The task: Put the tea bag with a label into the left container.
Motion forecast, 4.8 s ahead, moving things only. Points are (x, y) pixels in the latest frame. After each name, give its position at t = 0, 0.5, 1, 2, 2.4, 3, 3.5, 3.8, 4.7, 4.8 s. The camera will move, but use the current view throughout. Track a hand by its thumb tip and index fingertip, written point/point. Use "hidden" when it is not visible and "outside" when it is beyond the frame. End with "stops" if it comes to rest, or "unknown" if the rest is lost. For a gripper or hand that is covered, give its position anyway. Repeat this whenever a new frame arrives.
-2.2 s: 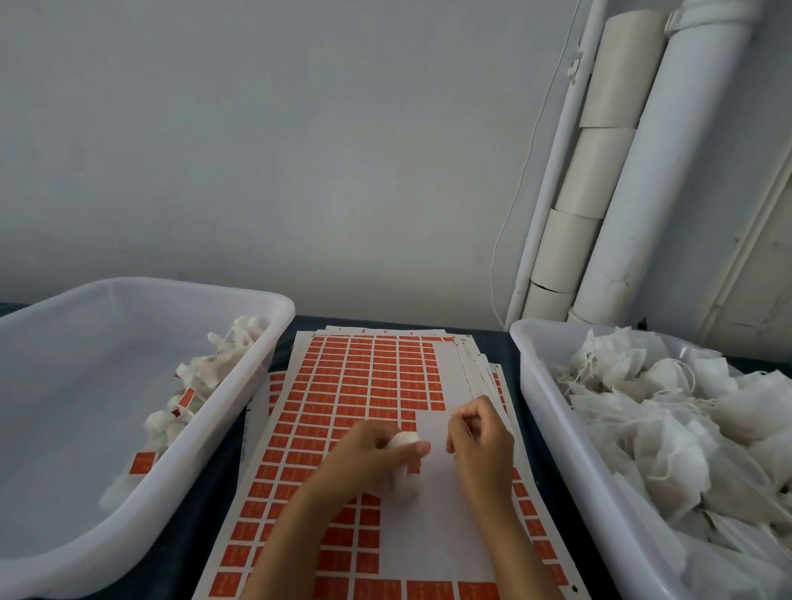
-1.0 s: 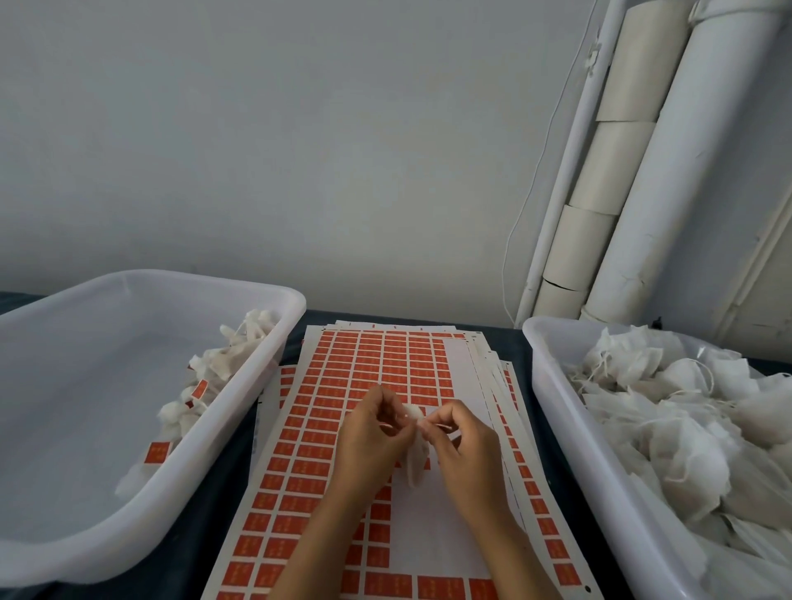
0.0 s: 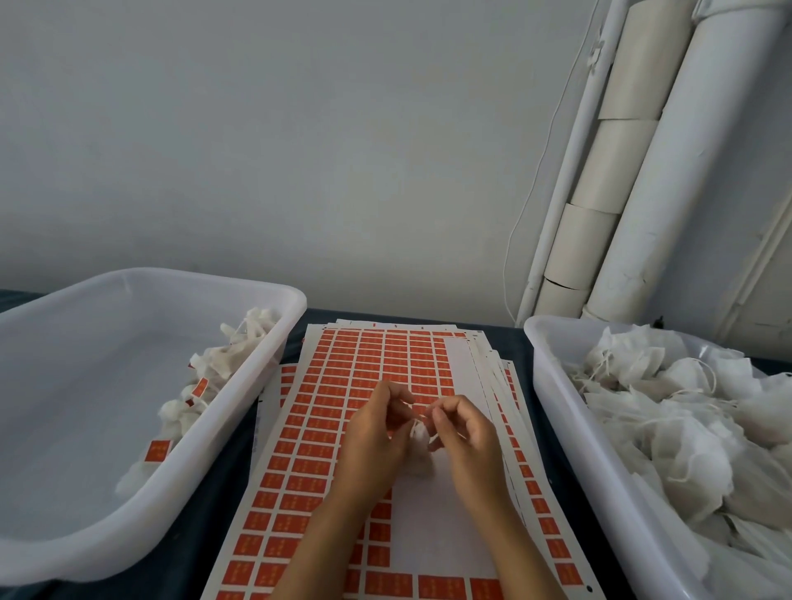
white tea bag with string: (418, 450) (415, 453) (424, 438) (413, 427) (419, 428) (413, 429) (421, 424) (409, 430) (387, 430) (382, 431)
left hand: (413, 419)/(418, 400) (408, 417)/(415, 409) (446, 437)/(435, 421) (427, 416)/(420, 430) (430, 417)/(427, 433) (421, 417)/(421, 431) (428, 417)/(427, 431) (421, 420)/(411, 437) (386, 406)/(392, 426) (377, 403)/(386, 421)
right hand: (429, 407)/(423, 410) (419, 425)/(420, 422) (434, 413)/(437, 414) (443, 418)/(452, 417) (465, 408)/(472, 413) (414, 430)/(414, 422) (417, 424)/(426, 431) (419, 432)/(422, 428) (431, 517)/(424, 476) (430, 514)/(424, 472)

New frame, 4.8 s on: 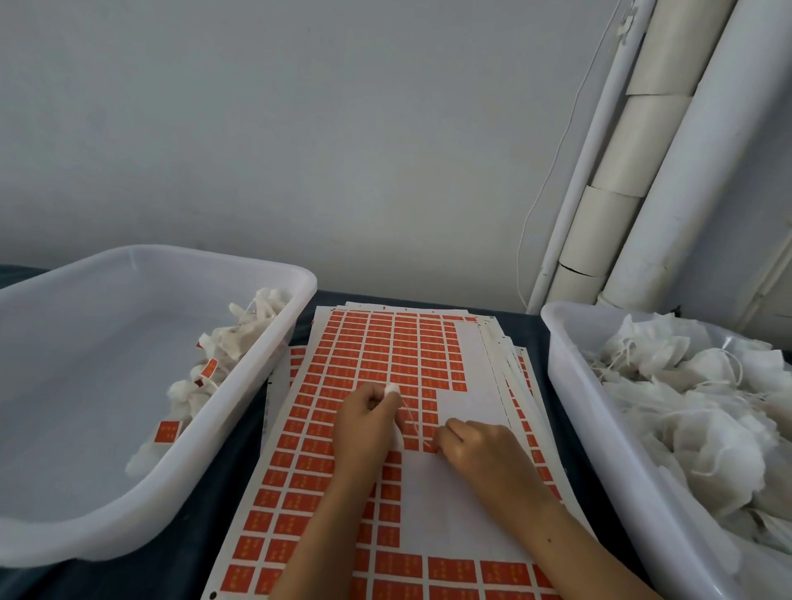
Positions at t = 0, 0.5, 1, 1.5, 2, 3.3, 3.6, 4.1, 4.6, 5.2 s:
white tea bag with string: (395, 417) (382, 410) (392, 416) (395, 417) (379, 410) (382, 412) stops
left hand: (390, 388)/(399, 407) (372, 383)/(384, 396) (381, 388)/(392, 402) (387, 390)/(395, 403) (367, 385)/(380, 395) (372, 386)/(382, 395) stops
right hand: (443, 501)/(437, 459) (427, 446)/(417, 417) (442, 491)/(436, 451) (450, 494)/(430, 450) (438, 463)/(424, 434) (431, 446)/(414, 421) (435, 450)/(411, 419) (441, 469)/(427, 437) (437, 461)/(416, 433) (432, 458)/(422, 430)

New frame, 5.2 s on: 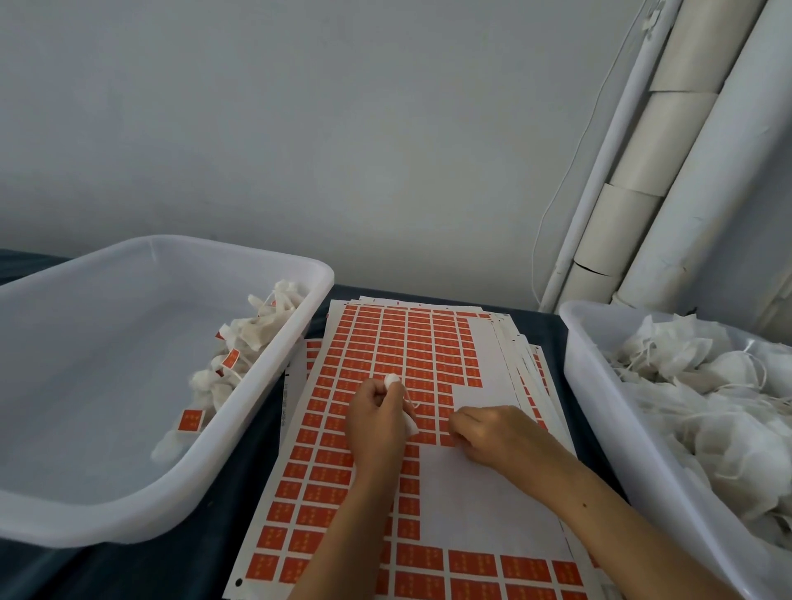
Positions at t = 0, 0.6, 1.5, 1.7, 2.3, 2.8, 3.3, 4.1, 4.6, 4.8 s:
white tea bag with string: (402, 408) (403, 408) (405, 415) (410, 427) (438, 446) (452, 458) (456, 466) stops
red sticker label: (438, 439) (438, 439) (435, 433) (458, 390) (514, 370) (493, 377) (486, 401) (481, 405) (478, 405) (474, 407)
left hand: (393, 381)/(403, 390) (392, 379)/(402, 391) (402, 381)/(409, 390) (412, 379)/(417, 391) (446, 386)/(461, 387) (477, 405)/(479, 374) (485, 419)/(496, 375) stops
right hand: (449, 452)/(439, 425) (451, 466)/(443, 433) (429, 407)/(435, 394) (467, 381)/(476, 356) (524, 375)/(520, 368) (515, 375)/(504, 372) (491, 383)/(492, 392) (487, 386)/(490, 395) (480, 392)/(490, 400) (474, 395)/(496, 377)

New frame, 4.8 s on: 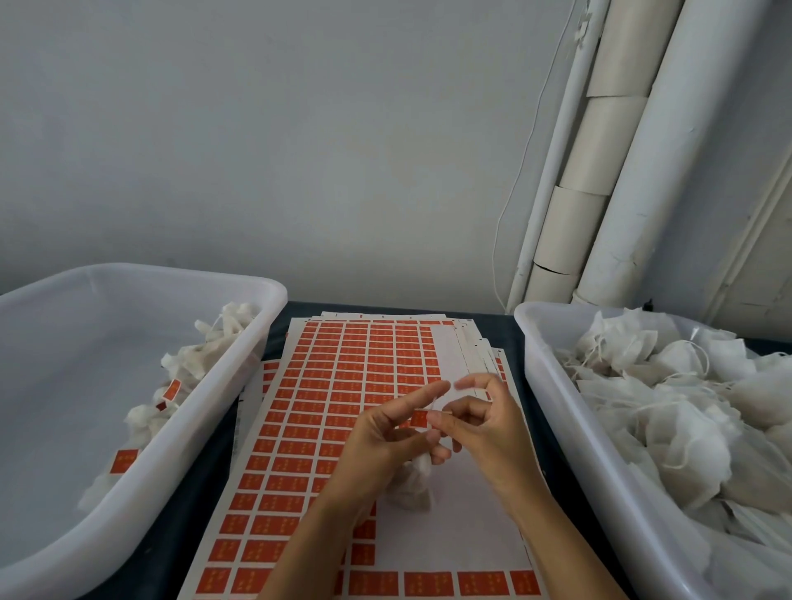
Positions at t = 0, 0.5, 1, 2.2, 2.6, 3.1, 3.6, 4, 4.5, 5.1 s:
left hand: (440, 432)/(449, 387) (443, 436)/(452, 385) (416, 395)/(445, 424) (426, 414)/(434, 421) (428, 415)/(435, 418) (424, 416)/(431, 431) (418, 416)/(426, 433) (420, 418)/(427, 436) (425, 425)/(432, 429) (423, 419)/(431, 426)
right hand: (427, 407)/(448, 386) (430, 406)/(431, 405) (437, 404)/(430, 400) (437, 404)/(434, 395) (438, 404)/(436, 399) (434, 404)/(420, 397) (428, 419)/(429, 413) (436, 416)/(434, 414) stops

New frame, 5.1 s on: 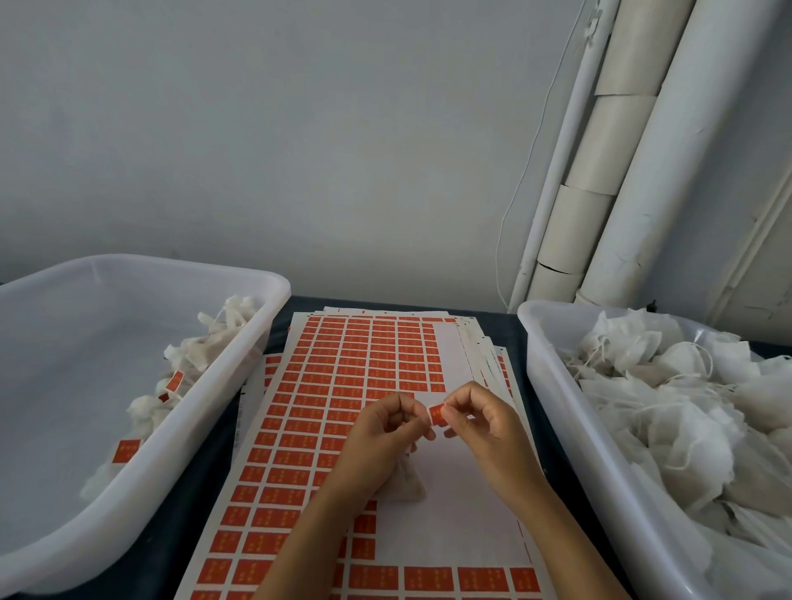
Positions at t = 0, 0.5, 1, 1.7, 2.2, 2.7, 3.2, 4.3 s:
white tea bag with string: (401, 479) (402, 480) (404, 478) (400, 484) (402, 485) (400, 485) (400, 481) (346, 378)
red sticker label: (439, 414) (440, 416) (438, 418) (432, 418) (437, 418) (433, 426) (435, 414) (376, 371)
left hand: (425, 415)/(434, 422) (431, 418)/(436, 423) (431, 413)/(440, 426) (437, 418)/(441, 429) (442, 422)/(444, 439) (430, 427)/(443, 445) (412, 401)/(427, 426) (357, 389)/(341, 372)
right hand: (436, 407)/(441, 412) (438, 408)/(444, 415) (435, 407)/(442, 413) (433, 414)/(437, 381) (432, 411)/(433, 434) (427, 413)/(433, 430) (435, 406)/(426, 416) (349, 390)/(361, 371)

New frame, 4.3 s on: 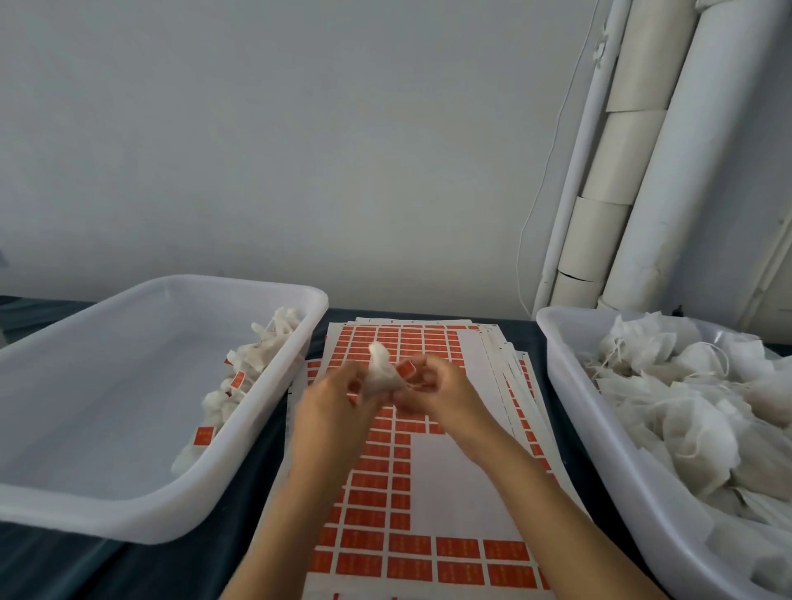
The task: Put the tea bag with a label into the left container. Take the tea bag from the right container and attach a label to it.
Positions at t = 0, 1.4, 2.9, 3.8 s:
white tea bag with string: (381, 374) (220, 401) stops
white tea bag with string: hidden hidden (498, 350) (434, 413)
left hand: (391, 384)/(376, 370) (372, 316)/(368, 313) (521, 340)/(510, 320) (447, 380)/(450, 384)
right hand: (383, 385)/(393, 369) (420, 306)/(398, 302) (502, 308)/(505, 310) (449, 388)/(449, 385)

